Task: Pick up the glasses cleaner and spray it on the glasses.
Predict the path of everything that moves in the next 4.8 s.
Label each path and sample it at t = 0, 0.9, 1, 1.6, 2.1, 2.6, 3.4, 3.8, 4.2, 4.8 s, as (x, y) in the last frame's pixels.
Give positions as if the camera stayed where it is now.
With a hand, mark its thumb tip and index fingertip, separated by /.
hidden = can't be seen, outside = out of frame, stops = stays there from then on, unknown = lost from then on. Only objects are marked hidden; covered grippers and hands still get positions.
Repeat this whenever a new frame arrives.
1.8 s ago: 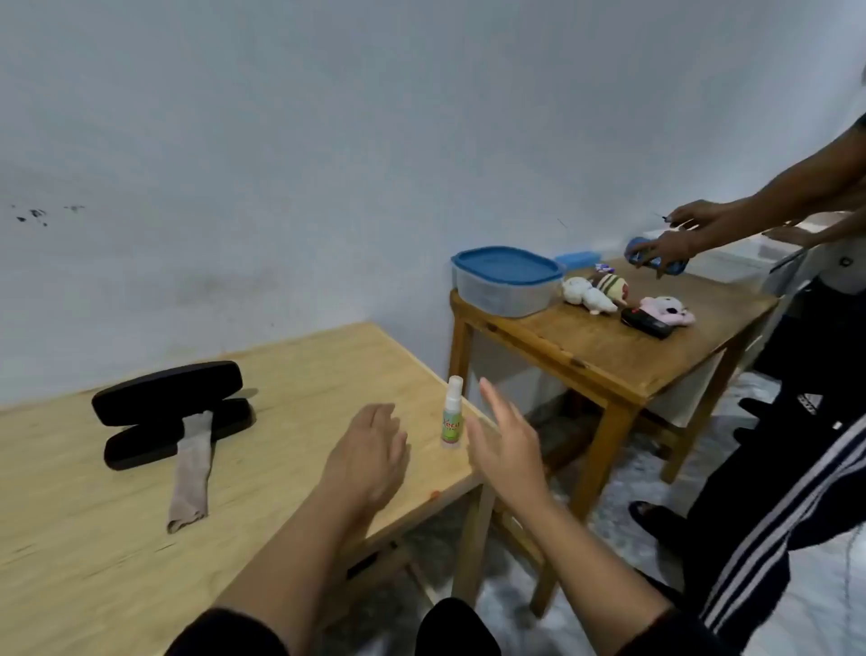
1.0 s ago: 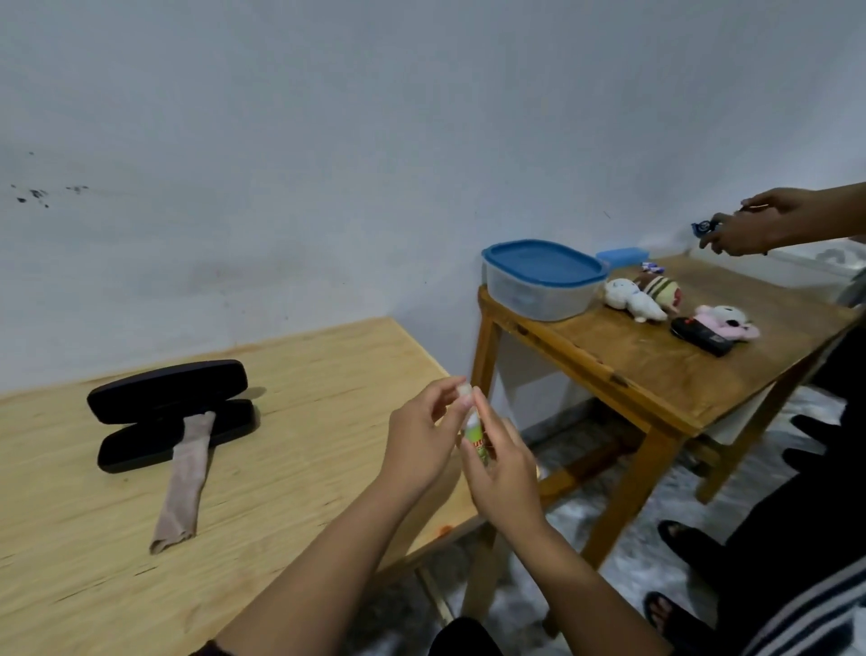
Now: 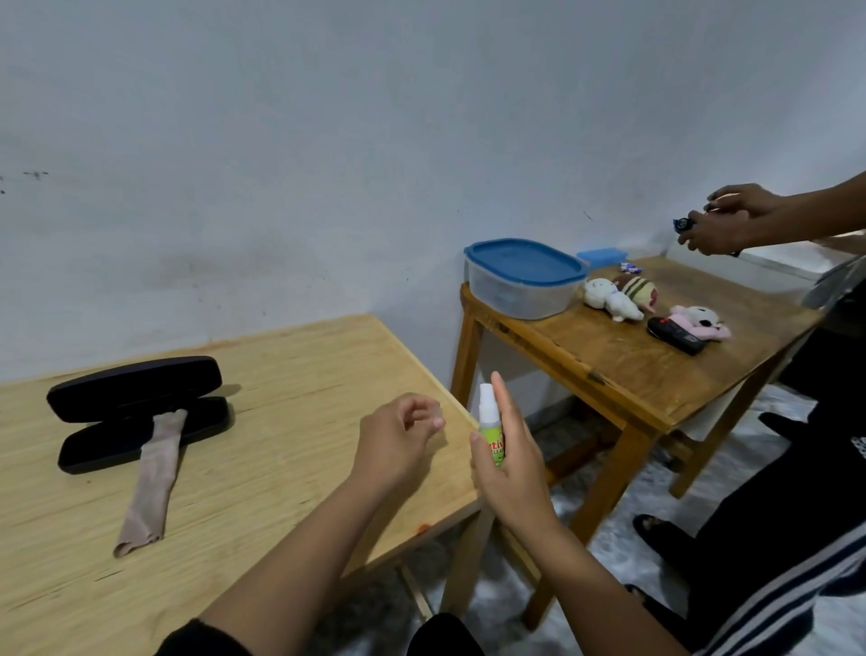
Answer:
small spray bottle with green label: (491, 427) (495, 429) (495, 428) (424, 376) (130, 370) outside outside outside outside (0, 460)
clear plastic bottle cap: (434, 421) (436, 445) (437, 448) hidden hidden hidden hidden hidden hidden hidden
left hand: (442, 414)/(441, 405) (448, 450)/(438, 423) (447, 442)/(435, 417) (324, 376)/(301, 365) outside outside outside outside outside outside
right hand: (472, 427)/(491, 371) (471, 422)/(482, 382) (471, 418)/(480, 375) (409, 373)/(407, 328) (103, 370)/(94, 308) outside outside outside outside outside

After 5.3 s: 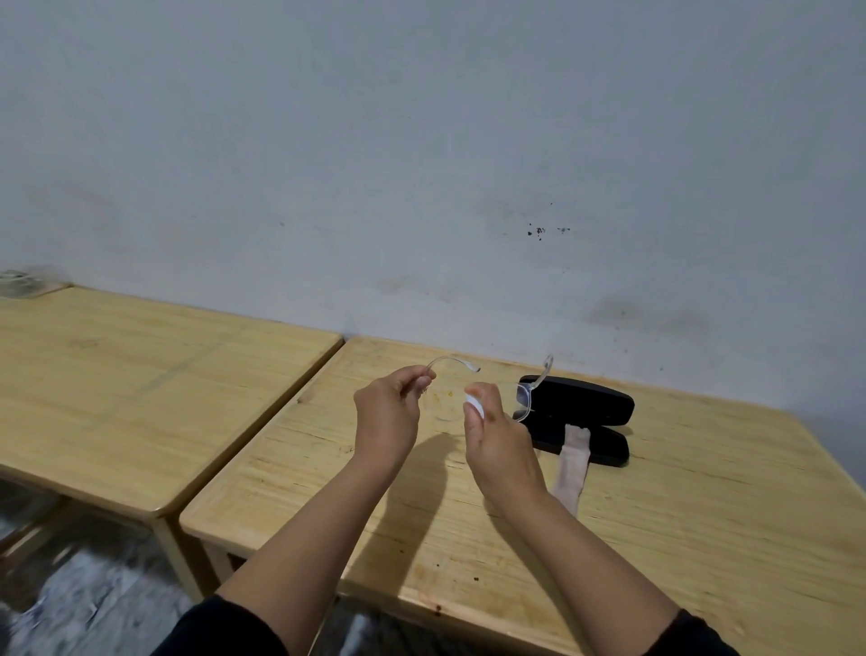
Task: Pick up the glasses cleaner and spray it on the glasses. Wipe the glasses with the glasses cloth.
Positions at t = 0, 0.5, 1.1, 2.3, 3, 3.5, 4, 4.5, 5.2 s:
small spray bottle with green label: (475, 410) (535, 431) (487, 434) (829, 516) outside stops
clear-framed glasses: (487, 384) (463, 370) (496, 375) (593, 398) (691, 445) (678, 438) (579, 401) (437, 400) (446, 410)
beige glasses cloth: (572, 468) (572, 468) (572, 468) (572, 468) (572, 468) (572, 468) (572, 468) (564, 489) (564, 489)
left hand: (418, 378)/(429, 370) (400, 359)/(413, 354) (433, 355)/(444, 351) (552, 371)/(560, 367) (670, 412)/(676, 408) (658, 408)/(666, 406) (538, 378)/(550, 373) (386, 377)/(398, 371) (399, 382)/(408, 378)
right hand: (468, 402)/(467, 384) (542, 395)/(533, 381) (492, 396)/(481, 391) (827, 489)/(840, 448) outside outside (742, 492)/(747, 456) (573, 436)/(558, 415) (567, 431)/(551, 427)

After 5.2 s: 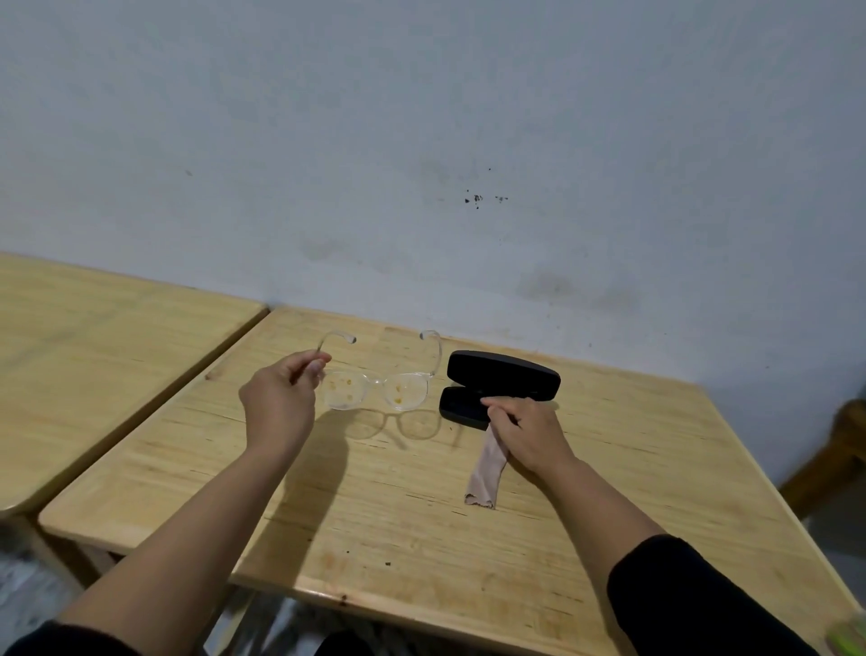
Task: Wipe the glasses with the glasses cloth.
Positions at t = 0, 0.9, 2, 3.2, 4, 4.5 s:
clear-framed glasses: (376, 387) (383, 406) (451, 418) (491, 424) (497, 415) (472, 407)
beige glasses cloth: (489, 465) (468, 455) (480, 428) (526, 432) (504, 426) (513, 443)
left hand: (314, 358)/(325, 353) (319, 379)/(332, 373) (389, 394)/(398, 388) (428, 400)/(445, 405) (436, 388)/(454, 399) (405, 382)/(423, 394)
right hand: (494, 408)/(479, 404) (479, 438)/(484, 441) (488, 407)/(493, 413) (522, 415)/(531, 407) (513, 423)/(502, 410) (516, 431)/(499, 433)

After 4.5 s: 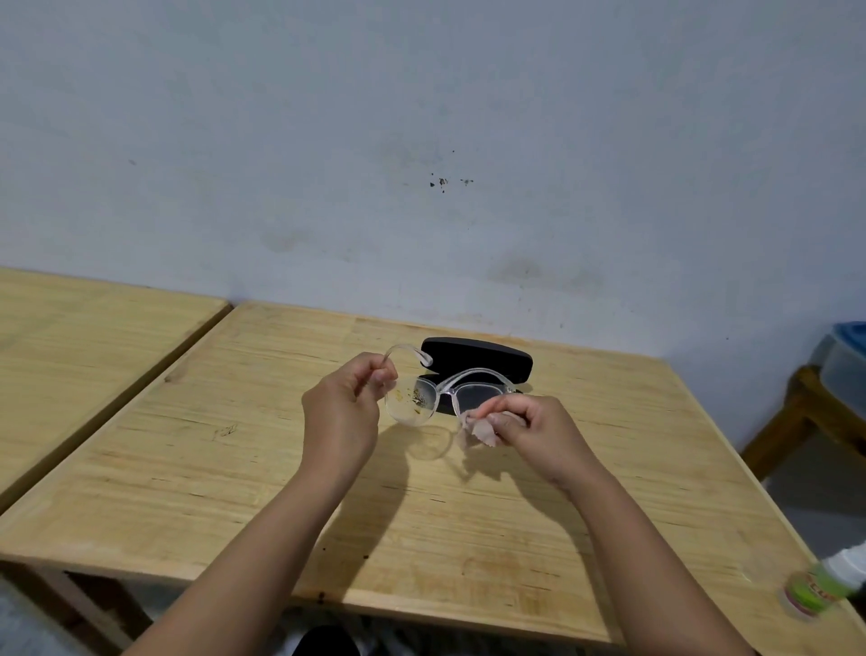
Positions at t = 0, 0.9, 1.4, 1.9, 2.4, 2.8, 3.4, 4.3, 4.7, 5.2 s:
clear-framed glasses: (445, 394) (493, 392) (467, 398) (490, 400) (508, 394) (502, 394) (475, 394) (485, 403) (479, 380) (500, 373)
beige glasses cloth: (484, 427) (511, 372) (485, 413) (522, 386) (552, 388) (522, 372) (507, 414) (516, 403) (476, 411) (483, 399)
left hand: (375, 372)/(394, 383) (419, 398)/(442, 395) (382, 387)/(414, 393) (402, 401)/(436, 401) (426, 394)/(450, 403) (425, 396)/(452, 392) (391, 382)/(427, 375) (399, 401)/(432, 403) (403, 398)/(428, 393) (438, 401)/(459, 404)
right hand: (491, 415)/(473, 418) (521, 373)/(523, 360) (503, 403)/(486, 402) (550, 391)/(546, 373) (557, 374)/(561, 371) (533, 377)/(528, 361) (519, 401)/(503, 410) (522, 402)/(520, 399) (487, 421)/(489, 413) (491, 401)/(491, 387)

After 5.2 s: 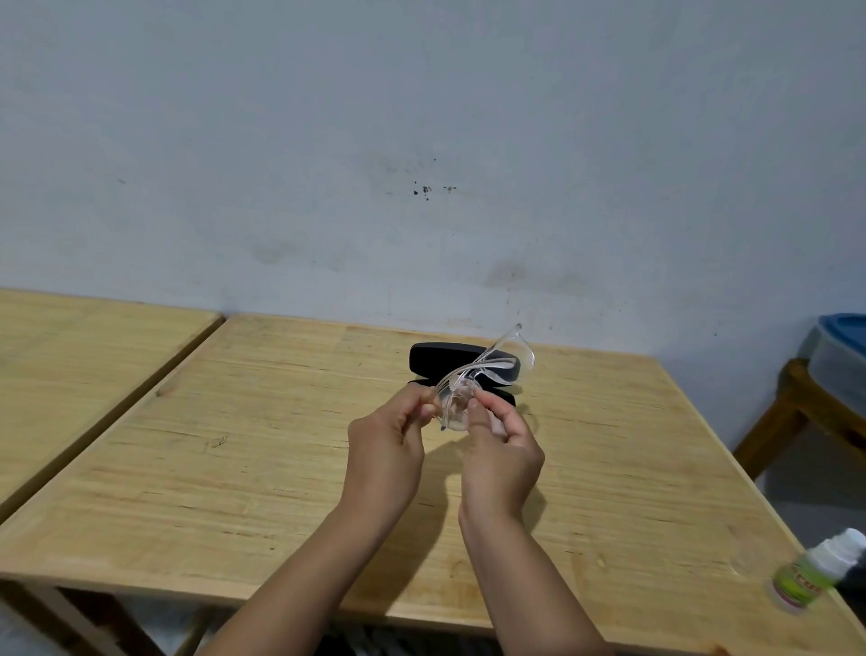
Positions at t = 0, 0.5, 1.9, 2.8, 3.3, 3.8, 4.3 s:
beige glasses cloth: (467, 402) (476, 401) (466, 406) (442, 425) (474, 413) (458, 405) (444, 421)
left hand: (422, 406)/(442, 407) (423, 396)/(442, 405) (407, 412)/(442, 421) (385, 394)/(415, 404) (412, 412)/(440, 424) (405, 400)/(436, 410) (392, 396)/(421, 406)
right hand: (475, 404)/(474, 390) (472, 401)/(471, 383) (477, 414)/(468, 383) (454, 417)/(435, 425) (493, 407)/(483, 386) (476, 398)/(452, 403) (455, 412)/(436, 421)

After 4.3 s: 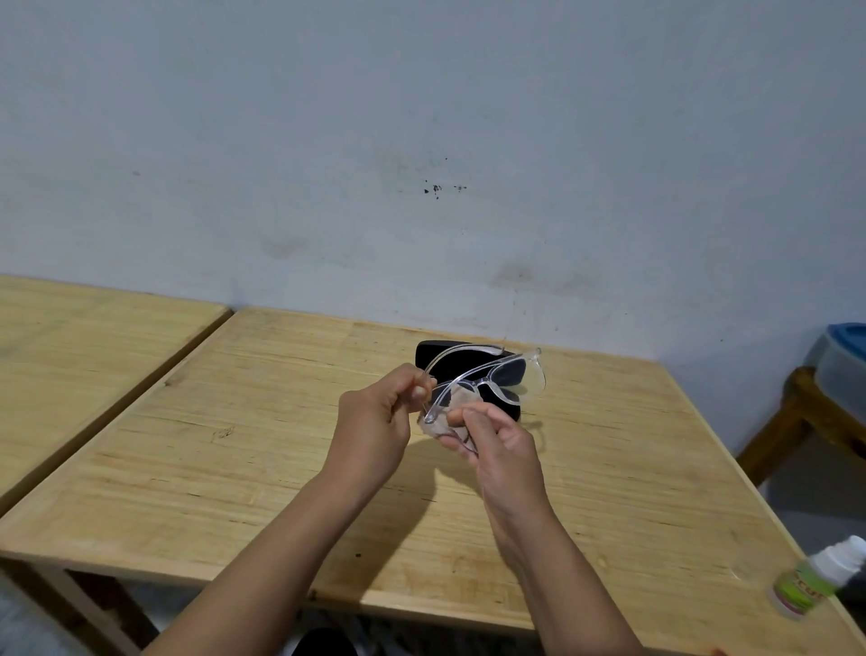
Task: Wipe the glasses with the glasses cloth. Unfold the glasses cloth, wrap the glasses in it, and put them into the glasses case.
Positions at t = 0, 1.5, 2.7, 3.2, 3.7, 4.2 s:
clear-framed glasses: (484, 383) (336, 354) (225, 422) stops
beige glasses cloth: (451, 418) (412, 427) (389, 474) (458, 455) (481, 422) (476, 422)
left hand: (399, 392)/(428, 402) (274, 384)/(290, 374) (169, 464)/(187, 423) (437, 443)/(450, 418) (454, 384)/(457, 393) (476, 385)/(483, 386)
right hand: (462, 409)/(443, 417) (420, 434)/(401, 430) (388, 460)/(387, 453) (450, 443)/(447, 435) (491, 422)/(490, 416) (485, 390)/(484, 391)

